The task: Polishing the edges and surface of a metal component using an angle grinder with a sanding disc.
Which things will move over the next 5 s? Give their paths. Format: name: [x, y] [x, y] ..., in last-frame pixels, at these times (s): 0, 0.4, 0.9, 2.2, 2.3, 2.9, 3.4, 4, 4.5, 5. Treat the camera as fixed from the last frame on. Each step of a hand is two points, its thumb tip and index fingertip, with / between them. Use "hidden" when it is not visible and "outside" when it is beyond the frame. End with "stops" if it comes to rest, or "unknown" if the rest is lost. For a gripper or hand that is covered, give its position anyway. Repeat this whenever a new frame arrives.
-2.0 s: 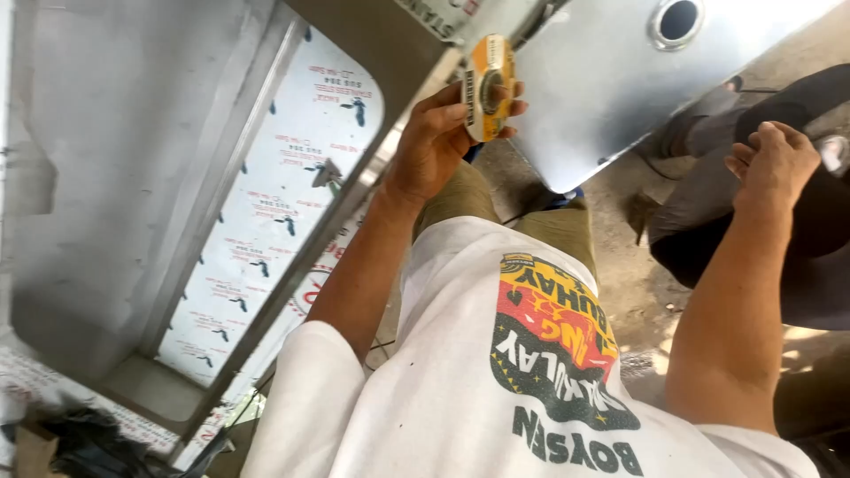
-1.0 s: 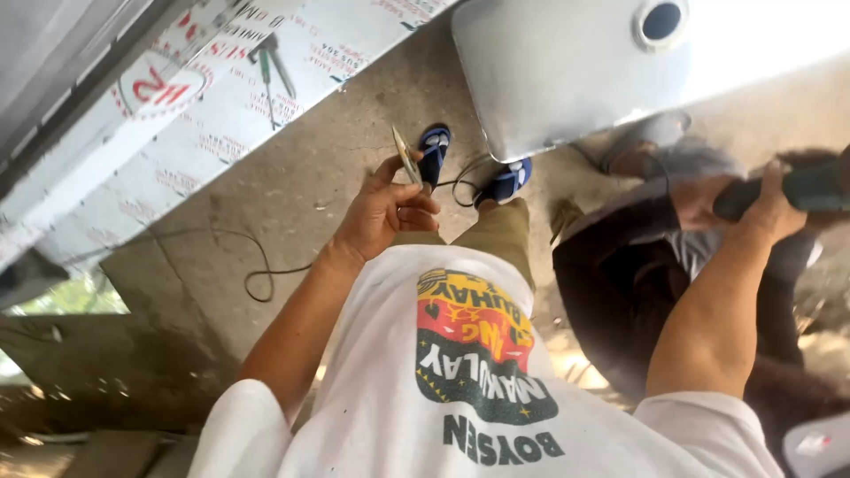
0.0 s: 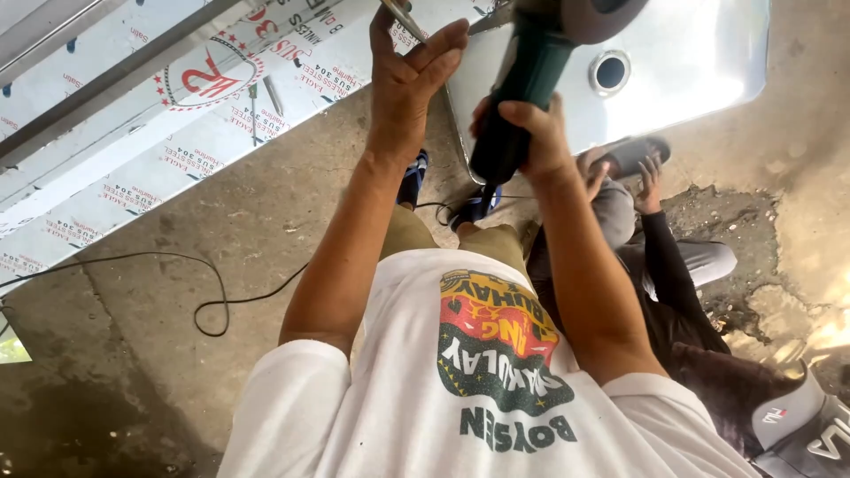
teal angle grinder: [534, 69] [444, 115] [384, 155] [396, 176] [390, 178] [371, 189] [417, 216] [422, 232] [429, 231] [445, 231]
green polishing disc with yellow label: [402, 19] [374, 15] [334, 60] [287, 71] [285, 68] [300, 96] [361, 124] [373, 127] [371, 129] [390, 127]
brown flap sanding disc: [604, 11] [518, 24] [440, 55] [404, 97] [406, 98] [398, 98] [438, 128] [454, 142] [453, 146] [462, 150]
black grinder lock nut: [671, 50] [521, 23] [443, 52] [407, 99] [407, 98] [399, 98] [438, 128] [455, 145] [456, 147] [468, 149]
left hand: [452, 61]/[407, 3] [442, 75]/outside [402, 103]/[324, 34] [380, 143]/[285, 68] [378, 145]/[291, 75] [377, 146]/[311, 88] [410, 167]/[372, 112] [422, 181]/[380, 121] [423, 186]/[382, 124] [433, 183]/[398, 122]
right hand: [505, 109]/[496, 91] [444, 145]/[402, 142] [391, 179]/[361, 176] [359, 213]/[343, 210] [360, 213]/[345, 210] [370, 210]/[354, 220] [487, 184]/[520, 103] [437, 227]/[442, 155] [444, 223]/[453, 149] [452, 217]/[461, 155]

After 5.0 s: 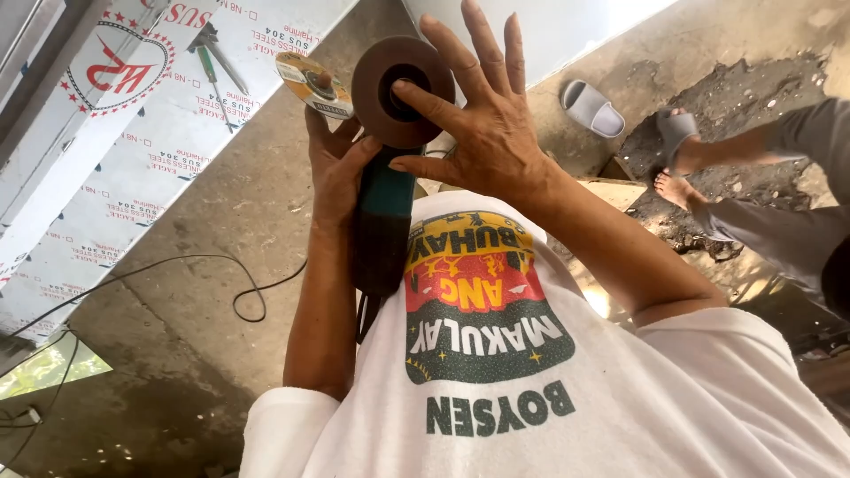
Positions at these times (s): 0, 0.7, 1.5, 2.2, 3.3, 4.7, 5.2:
teal angle grinder: [388, 190] [390, 188] [421, 212] [442, 183] [428, 105] [362, 64] [410, 62]
green polishing disc with yellow label: [315, 85] [323, 85] [389, 83] [392, 63] outside outside outside
brown flap sanding disc: [402, 92] [407, 103] [466, 135] [482, 92] outside hidden hidden
black grinder lock nut: [402, 90] [409, 104] [468, 139] [487, 95] [487, 2] hidden hidden
left hand: [378, 138]/[325, 77] [377, 146]/[331, 76] [430, 156]/[395, 71] [445, 137]/[402, 57] [432, 48]/outside [364, 3]/outside outside
right hand: [406, 171]/[395, 99] [447, 137]/[475, 16] [464, 188]/[431, 108] [515, 93]/[506, 81] [510, 15]/outside outside outside

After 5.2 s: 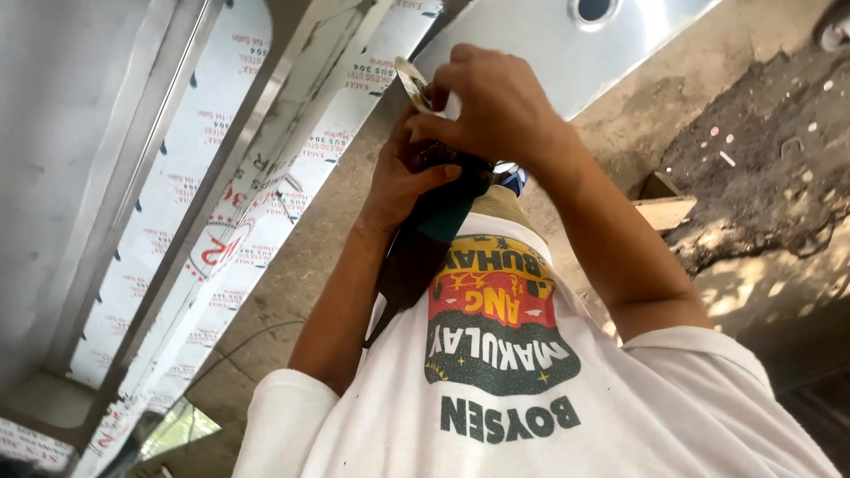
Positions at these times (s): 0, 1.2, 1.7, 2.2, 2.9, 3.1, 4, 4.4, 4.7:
teal angle grinder: [436, 219] [464, 215] [466, 218] [466, 219] [468, 218] [465, 218] [469, 216] [474, 212] [503, 214]
green polishing disc with yellow label: [417, 88] [518, 142] [527, 149] [523, 153] [527, 155] [527, 155] [531, 152] [536, 152] [559, 166]
black grinder lock nut: hidden [628, 150] [535, 155] [535, 157] [539, 161] [538, 160] [532, 155] [535, 154] [559, 166]
left hand: [455, 170]/[429, 92] [474, 175]/[471, 102] [479, 179]/[481, 105] [479, 180]/[484, 111] [483, 182]/[489, 113] [483, 181]/[489, 114] [484, 178]/[492, 110] [491, 173]/[503, 110] [522, 180]/[539, 130]
right hand: [417, 123]/[444, 105] [595, 158]/[597, 136] [520, 177]/[530, 142] [519, 174]/[539, 151] [521, 177]/[544, 141] [521, 178]/[541, 146] [557, 201]/[571, 178] [570, 194]/[576, 171] [587, 206]/[608, 180]

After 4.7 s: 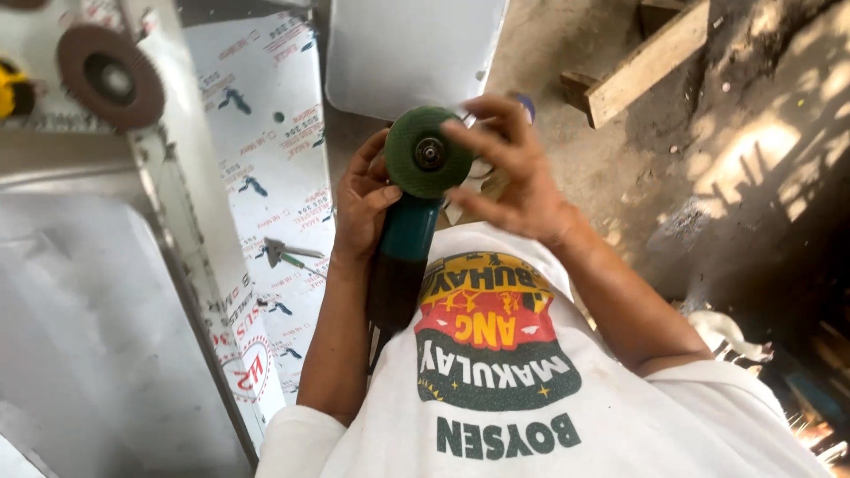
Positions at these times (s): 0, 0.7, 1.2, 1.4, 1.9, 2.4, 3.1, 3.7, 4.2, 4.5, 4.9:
teal angle grinder: [406, 232] [639, 165] [697, 48] [679, 57] [544, 120] [521, 158] [476, 162] [477, 140] stops
green polishing disc with yellow label: [429, 153] [668, 103] outside outside [555, 79] [527, 125] [482, 129] [482, 108] stops
black grinder lock nut: [429, 153] [668, 103] outside outside hidden hidden hidden hidden hidden hidden hidden
left hand: [397, 194]/[390, 133] [637, 123]/[626, 85] [689, 119]/[648, 85] [655, 145]/[639, 140] [496, 182]/[499, 164] [483, 93]/[495, 61] [473, 148]/[470, 156] [476, 132]/[471, 135] stops
right hand: [455, 190]/[459, 151] [715, 115]/[705, 78] [699, 53]/[674, 51] [696, 46]/[656, 36] [534, 117]/[536, 115] [510, 157]/[519, 154] [478, 152]/[480, 154] [483, 123]/[476, 135] stops

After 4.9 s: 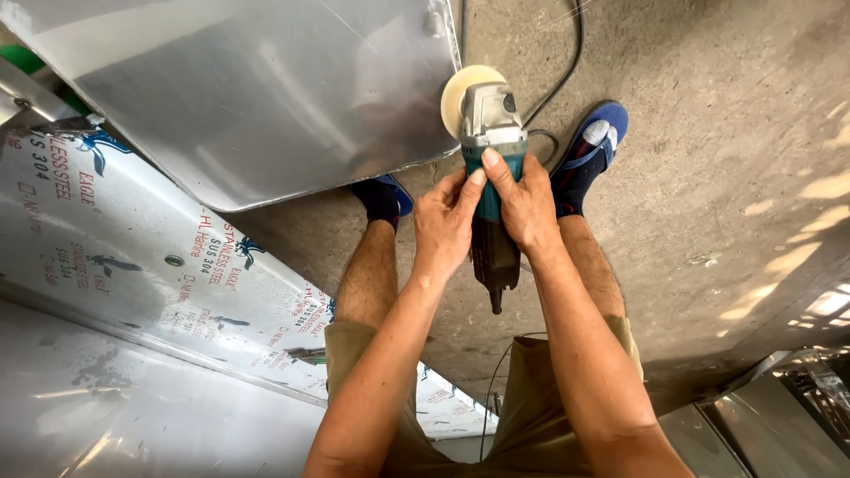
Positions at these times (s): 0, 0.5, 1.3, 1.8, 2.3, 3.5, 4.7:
green polishing disc with yellow label: [474, 101] [462, 90] [475, 119] [467, 110] [463, 82] [469, 80] [464, 103]
left hand: [479, 175]/[476, 167] [469, 169]/[466, 160] [483, 189]/[476, 180] [476, 183]/[469, 175] [474, 160]/[467, 154] [506, 155]/[480, 152] [474, 154]/[468, 174]
right hand: [489, 154]/[492, 156] [480, 145]/[486, 153] [494, 166]/[488, 170] [487, 158]/[486, 165] [487, 140]/[481, 149] [523, 125]/[482, 145] [489, 156]/[484, 167]

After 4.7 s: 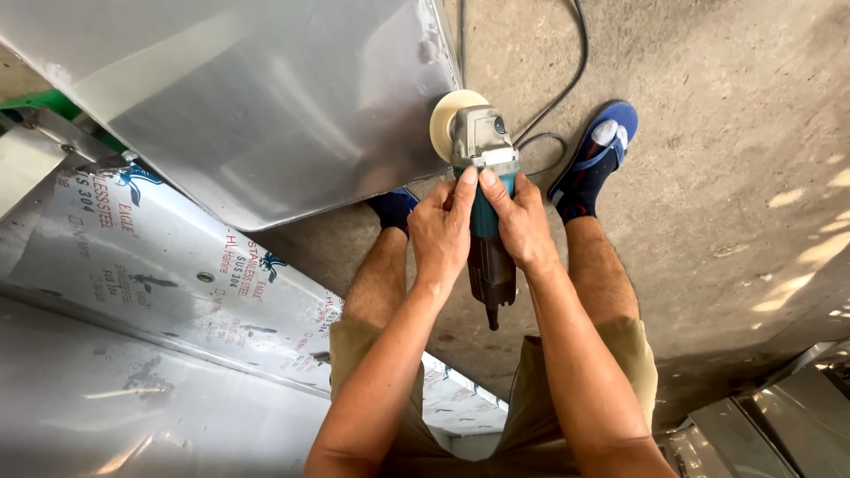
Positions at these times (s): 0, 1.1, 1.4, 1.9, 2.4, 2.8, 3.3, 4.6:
teal angle grinder: [486, 202] [526, 192] [588, 204] [562, 215] [518, 204] [492, 136] [473, 109] [474, 27]
green polishing disc with yellow label: [461, 126] [507, 109] [581, 127] [547, 144] [500, 130] [472, 40] outside outside
left hand: [472, 175]/[470, 191] [479, 158]/[466, 149] [465, 162]/[479, 121] [436, 166]/[392, 110] [370, 22]/outside [366, 25]/outside [327, 11]/outside [319, 30]/outside
right hand: [486, 176]/[486, 182] [539, 156]/[521, 164] [609, 169]/[576, 181] [590, 174]/[544, 193] [544, 167]/[508, 182] [509, 85]/[483, 118] [462, 61]/[476, 82] outside/[448, 23]

